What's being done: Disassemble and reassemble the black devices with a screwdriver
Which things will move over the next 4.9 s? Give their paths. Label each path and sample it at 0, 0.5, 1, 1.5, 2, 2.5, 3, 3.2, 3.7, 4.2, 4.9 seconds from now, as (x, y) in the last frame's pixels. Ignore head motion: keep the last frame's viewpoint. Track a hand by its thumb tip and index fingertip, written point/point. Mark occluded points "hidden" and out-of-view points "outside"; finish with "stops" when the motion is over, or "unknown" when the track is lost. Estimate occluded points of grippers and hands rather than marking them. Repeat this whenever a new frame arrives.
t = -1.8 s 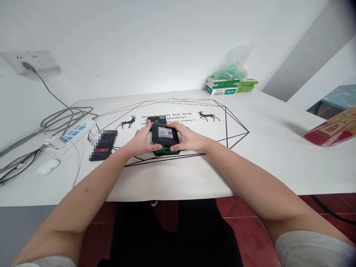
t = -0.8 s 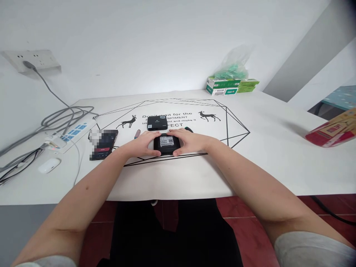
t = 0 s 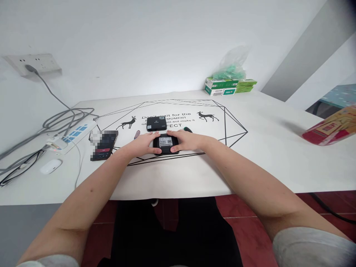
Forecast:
left hand: (161, 150)/(160, 134) (148, 135)/(151, 136) (151, 135)/(151, 139) (157, 135)/(158, 138) (157, 135)/(158, 138) (152, 133)/(155, 137) (147, 136)/(148, 140) (146, 136)/(148, 138) (147, 136)/(146, 140) (150, 140)/(151, 141) (153, 147)/(156, 150)

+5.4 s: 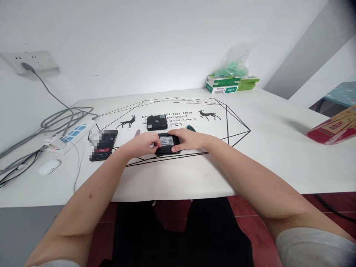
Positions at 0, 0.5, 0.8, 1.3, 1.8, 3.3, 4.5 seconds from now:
left hand: (154, 147)/(157, 150) (144, 140)/(145, 143) (147, 139)/(147, 144) (145, 140)/(147, 143) (146, 139)/(147, 142) (166, 137)/(166, 140) (163, 158)/(162, 134)
right hand: (170, 151)/(165, 135) (170, 151)/(165, 135) (170, 151)/(165, 135) (177, 159)/(167, 132) (175, 159)/(166, 131) (170, 159)/(162, 136) (182, 135)/(186, 126)

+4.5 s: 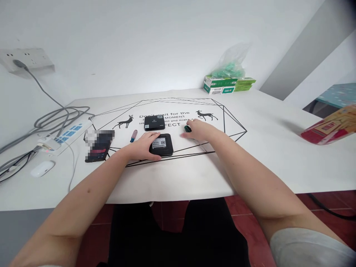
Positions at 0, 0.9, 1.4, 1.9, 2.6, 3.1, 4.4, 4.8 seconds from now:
black device with white label: (161, 145) (169, 146) stops
green and black screwdriver: (188, 129) (183, 114) (176, 120) (176, 122) (171, 123) (173, 121) (174, 121) (177, 120)
left hand: (160, 158)/(160, 134) (170, 160)/(169, 135) (164, 164)/(160, 132) stops
right hand: (180, 135)/(184, 126) (181, 114)/(185, 99) (171, 124)/(173, 109) (175, 114)/(176, 110) (169, 112)/(165, 112) (177, 111)/(174, 110) (179, 115)/(170, 109) (173, 115)/(178, 111)

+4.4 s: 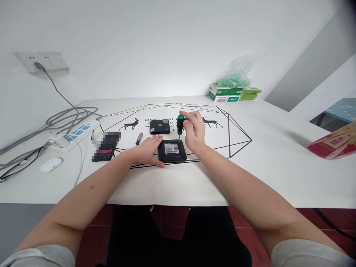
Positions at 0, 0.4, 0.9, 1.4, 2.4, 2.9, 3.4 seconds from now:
green and black screwdriver: (180, 126) (184, 125) (182, 127) (180, 127) (172, 132) (167, 135) (165, 136)
right hand: (185, 120)/(177, 114) (180, 121)/(184, 116) (179, 121)/(178, 118) (184, 120)/(177, 116) (169, 129)/(173, 119) (164, 136)/(164, 125) (165, 134)/(160, 126)

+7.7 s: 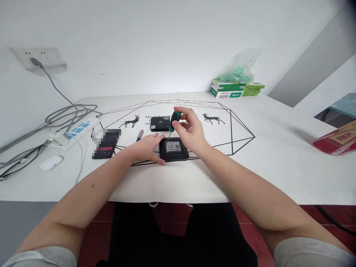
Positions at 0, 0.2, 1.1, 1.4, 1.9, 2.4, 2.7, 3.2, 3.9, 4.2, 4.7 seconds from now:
green and black screwdriver: (174, 123) (173, 123) (170, 126) (169, 126) (171, 126) (169, 126) (172, 127) (169, 127) (170, 127) (169, 127) (167, 127)
right hand: (174, 123)/(172, 111) (173, 124)/(171, 112) (170, 124)/(166, 114) (172, 123)/(169, 115) (169, 126)/(169, 116) (174, 121)/(167, 114) (169, 124)/(172, 116) (168, 128)/(165, 117) stops

